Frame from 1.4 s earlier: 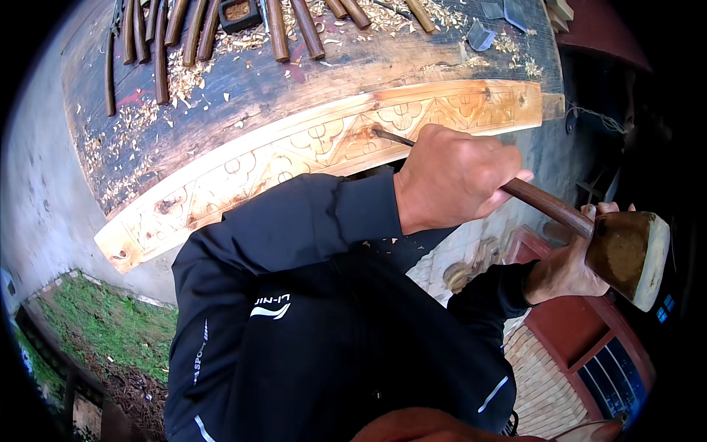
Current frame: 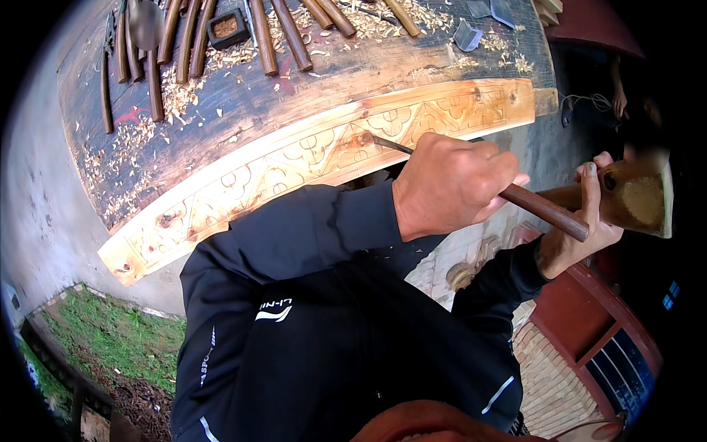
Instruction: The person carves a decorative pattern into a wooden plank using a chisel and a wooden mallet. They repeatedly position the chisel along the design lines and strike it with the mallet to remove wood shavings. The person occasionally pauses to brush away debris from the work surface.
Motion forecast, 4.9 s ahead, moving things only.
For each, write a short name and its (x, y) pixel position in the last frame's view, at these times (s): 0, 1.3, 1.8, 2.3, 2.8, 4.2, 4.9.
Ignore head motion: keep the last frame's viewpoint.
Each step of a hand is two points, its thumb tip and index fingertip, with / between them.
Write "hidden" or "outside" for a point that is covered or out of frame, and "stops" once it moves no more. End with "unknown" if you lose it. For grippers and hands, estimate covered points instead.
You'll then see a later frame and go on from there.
carving chisel with dark wooden handle: (492, 188) (482, 108) (473, 99) (468, 152) (482, 147) (475, 176) (493, 226)
wooden mallet: (616, 197) (569, 81) (574, 88) (580, 122) (584, 127) (617, 215) (614, 261)
left hand: (513, 187)/(490, 179) (519, 121)/(487, 110) (505, 107)/(477, 104) (508, 166)/(491, 148) (513, 167)/(501, 140) (502, 223)/(471, 182) (508, 266)/(490, 226)
right hand: (587, 163)/(620, 153) (547, 91)/(558, 81) (545, 83)/(556, 75) (558, 107)/(567, 107) (556, 115)/(567, 115) (593, 210)/(644, 226) (585, 218)/(614, 225)

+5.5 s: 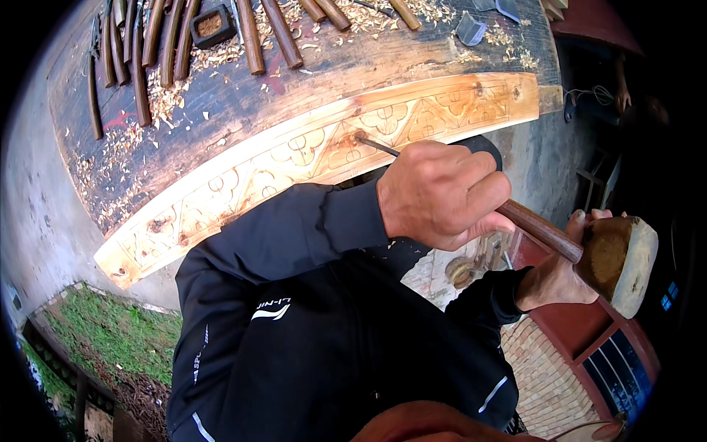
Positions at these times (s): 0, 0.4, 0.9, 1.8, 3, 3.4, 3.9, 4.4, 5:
carving chisel with dark wooden handle: (482, 198) (470, 214) (469, 215) (476, 149) (471, 155) (480, 224) (492, 189) (488, 148) (485, 138)
wooden mallet: (611, 261) (612, 289) (586, 330) (660, 315) hidden (651, 254) (643, 235) (663, 266) (644, 128)
left hand: (509, 234)/(482, 195) (494, 258)/(472, 207) (486, 261)/(467, 212) (491, 184)/(455, 147) (492, 190)/(458, 153) (498, 265)/(472, 221) (516, 227)/(481, 184) (511, 186)/(471, 144) (512, 174)/(469, 143)
right hand: (577, 209)/(621, 224) (596, 252)/(625, 246) (597, 325)/(619, 334) unknown

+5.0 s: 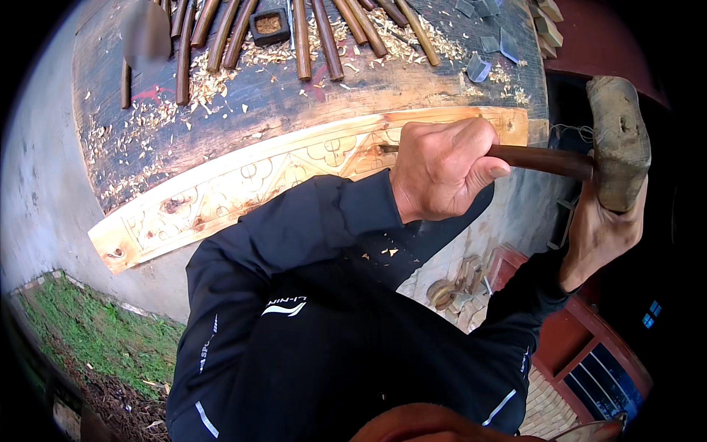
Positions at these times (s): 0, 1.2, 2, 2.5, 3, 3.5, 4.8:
carving chisel with dark wooden handle: (495, 155) outside (321, 43) (307, 76) (306, 80) (325, 110) (357, 131)
wooden mallet: (616, 149) (496, 206) (498, 203) (498, 205) (498, 205) (499, 203) hidden
right hand: (595, 160)/(619, 147) (490, 200)/(490, 179) (491, 196)/(491, 178) stops

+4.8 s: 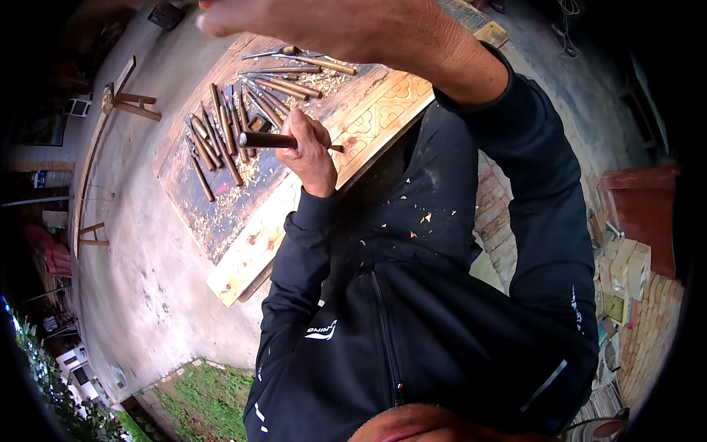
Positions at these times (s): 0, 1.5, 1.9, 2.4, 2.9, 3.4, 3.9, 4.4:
carving chisel with dark wooden handle: (283, 141) (275, 152) (276, 150) (187, 161) (196, 127) (199, 128) (271, 145) (297, 137)
wooden mallet: (144, 7) (309, 94) (418, 116) (447, 144) (439, 142) stops
left hand: (294, 109)/(313, 132) (292, 121)/(305, 131) (281, 120)/(294, 146) (175, 136)/(204, 152) (187, 105)/(207, 126) (193, 108)/(209, 125) (278, 112)/(276, 137) (302, 118)/(291, 136)
right hand: (236, 32)/(223, 8) (274, 106)/(259, 86) (399, 133)/(399, 116) (433, 158)/(434, 147) (429, 163)/(430, 146) (418, 158)/(420, 140) (418, 154)/(422, 146) (420, 159)/(423, 154)

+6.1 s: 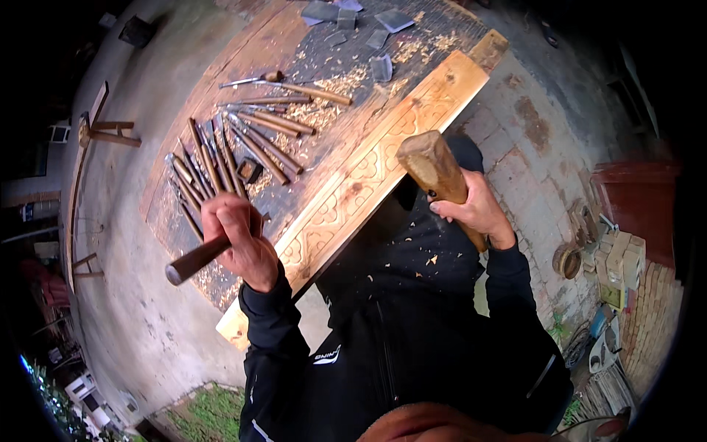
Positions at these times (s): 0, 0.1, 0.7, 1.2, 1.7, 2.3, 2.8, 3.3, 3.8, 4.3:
carving chisel with dark wooden handle: (214, 248) (198, 230) (246, 186) (253, 183) (261, 173) (354, 151) (349, 153) (165, 207) (183, 183) (336, 195)
wooden mallet: (442, 182) (447, 180) (448, 179) (444, 181) (444, 183) (623, 72) (383, 76) (481, 168) (472, 171) (460, 167)
left hand: (217, 208)/(239, 209) (179, 205)/(222, 209) (237, 154)/(267, 185) (251, 151)/(275, 185) (273, 139)/(291, 177) (374, 145)/(370, 151) (370, 144)/(364, 157) (149, 182)/(180, 199) (181, 157)/(201, 172) (345, 178)/(328, 192)

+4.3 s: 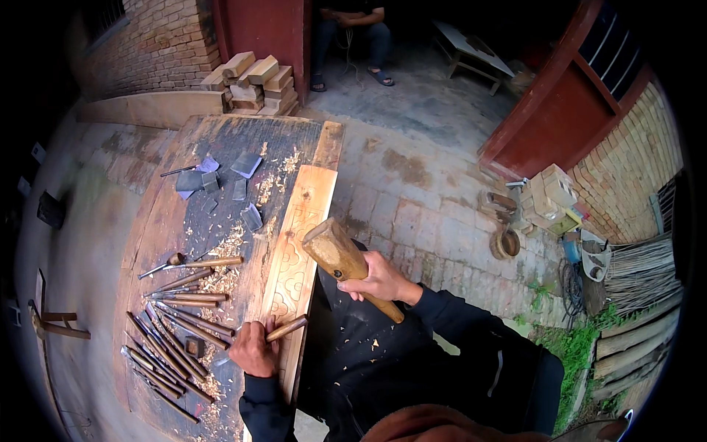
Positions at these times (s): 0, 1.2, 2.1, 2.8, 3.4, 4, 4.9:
carving chisel with dark wooden handle: (268, 337) (262, 332) (197, 359) (202, 354) (210, 331) (262, 301) (268, 297)
wooden mallet: (347, 265) (347, 265) (351, 264) (359, 256) (357, 255) (249, 233) (253, 235)
left hand: (268, 320)/(261, 338) (265, 318)/(255, 336) (201, 332)/(206, 332) (185, 331)/(214, 349) (213, 307)/(236, 325) (267, 285)/(268, 288) (273, 287)/(272, 287)
right hand: (340, 287)/(340, 278) (338, 284)/(338, 275) (344, 279)/(344, 274) (351, 272)/(341, 259) (349, 273)/(341, 263) (276, 223)/(244, 201) (280, 224)/(247, 211)

